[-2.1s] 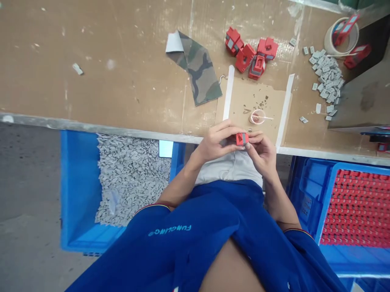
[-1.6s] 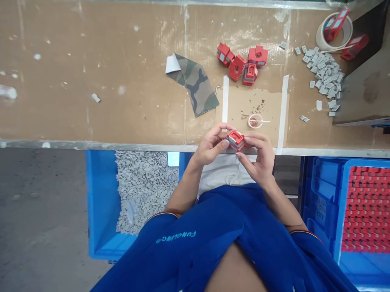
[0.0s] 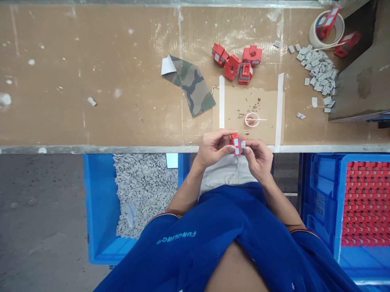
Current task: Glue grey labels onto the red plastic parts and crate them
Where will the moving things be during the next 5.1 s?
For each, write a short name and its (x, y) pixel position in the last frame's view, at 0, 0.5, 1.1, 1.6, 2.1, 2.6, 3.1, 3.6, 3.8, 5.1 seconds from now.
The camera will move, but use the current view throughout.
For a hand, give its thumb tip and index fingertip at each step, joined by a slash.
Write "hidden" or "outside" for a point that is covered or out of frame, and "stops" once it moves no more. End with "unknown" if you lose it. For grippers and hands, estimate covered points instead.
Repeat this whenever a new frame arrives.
red plastic part: (238, 144) (237, 139) (236, 145) (236, 144) (232, 142) stops
left hand: (236, 149)/(238, 135) (239, 150)/(242, 130) (238, 156)/(237, 140) (236, 153)/(237, 139) (227, 149)/(232, 136) (226, 144)/(232, 132) (226, 144)/(233, 133) (233, 152)/(237, 135) stops
right hand: (243, 149)/(240, 145) (244, 146)/(242, 148) (238, 150)/(239, 152) (239, 150)/(241, 154) (241, 151)/(240, 150) (237, 152)/(238, 149) (237, 152)/(238, 148) (239, 148)/(238, 149) (238, 148)/(238, 150) (238, 145)/(240, 146)

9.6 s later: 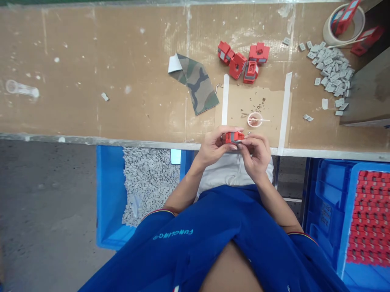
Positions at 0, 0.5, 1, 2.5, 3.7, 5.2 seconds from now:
red plastic part: (234, 138) (233, 138) (235, 138) outside hidden hidden
red plastic part: (225, 53) (225, 53) (225, 53) (225, 53) (225, 53) (231, 123)
left hand: (238, 150)/(238, 131) (239, 153)/(238, 132) (240, 150)/(238, 134) (274, 171)/(269, 162) (218, 69)/(216, 61) (230, 130)/(234, 122)
right hand: (240, 145)/(241, 143) (240, 144)/(242, 143) (241, 143)/(242, 146) outside (300, 113)/(295, 119) (263, 118)/(259, 118)

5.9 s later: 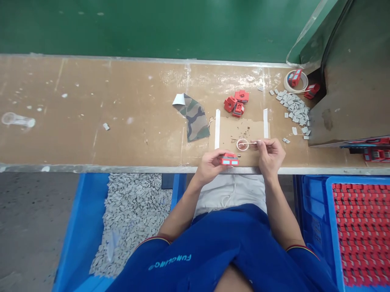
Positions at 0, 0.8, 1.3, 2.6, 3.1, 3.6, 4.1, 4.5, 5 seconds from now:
thin white glue stick: (250, 144) (242, 158) (249, 150) (247, 146) stops
small grey label: hidden hidden hidden hidden (265, 152) (239, 162) (235, 163) stops
right hand: (258, 140)/(259, 144) (244, 159)/(246, 160) (257, 152)/(258, 154) (290, 116)/(285, 115) (266, 150)/(263, 147) (241, 166)/(235, 161) (235, 162)/(237, 158) (235, 162)/(234, 163) (237, 166)/(233, 161)

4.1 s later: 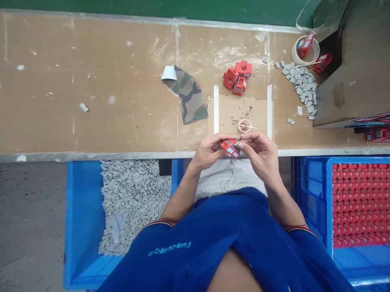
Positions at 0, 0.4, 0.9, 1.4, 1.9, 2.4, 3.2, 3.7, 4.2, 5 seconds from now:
red plastic part: (230, 148) (230, 147) (231, 148) (230, 148) (232, 150) (232, 145) (233, 146) (230, 144) (229, 149) (364, 156)
small grey label: (237, 145) (235, 145) (237, 146) (235, 147) (237, 149) (237, 144) (237, 145) (233, 146) (228, 147) hidden
left hand: (233, 154)/(235, 139) (234, 153)/(236, 139) (233, 151)/(235, 141) (232, 149)/(233, 141) (233, 152)/(237, 142) (236, 158)/(238, 137) (235, 156)/(241, 139) (232, 155)/(236, 141) (221, 144)/(236, 141) (247, 123)/(249, 112)
right hand: (238, 144)/(240, 139) (237, 145)/(236, 145) (239, 148)/(235, 143) (243, 150)/(234, 151) (243, 151)/(236, 151) (241, 147)/(236, 147) (239, 151)/(236, 154) (235, 152)/(239, 158) (228, 160)/(232, 147) (346, 157)/(363, 157)

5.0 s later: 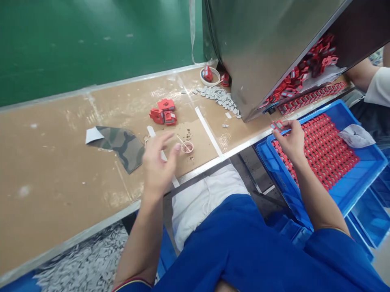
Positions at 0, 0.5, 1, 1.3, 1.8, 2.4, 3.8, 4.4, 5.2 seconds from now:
red plastic part: (281, 127) (283, 112) hidden hidden hidden hidden hidden hidden hidden
red plastic part: (157, 115) (157, 115) (140, 122) (153, 160) (159, 167) (169, 168) (178, 168) stops
thin white glue stick: (182, 142) (182, 142) (182, 142) (182, 142) (183, 146) (187, 145) (189, 148) stops
small grey label: hidden hidden hidden hidden hidden hidden hidden (229, 114) (220, 113)
left hand: (180, 147)/(178, 138) (133, 132)/(135, 126) (157, 126)/(145, 117) (140, 160)/(150, 143) (159, 174)/(153, 150) (176, 173)/(168, 163) (184, 172)/(178, 163) stops
right hand: (273, 132)/(281, 127) (273, 113)/(281, 114) (272, 120)/(275, 122) (198, 141)/(199, 139) (186, 144)/(190, 145) (190, 139)/(194, 140) (190, 149)/(187, 139) (227, 106)/(224, 110) (221, 112)/(216, 115)

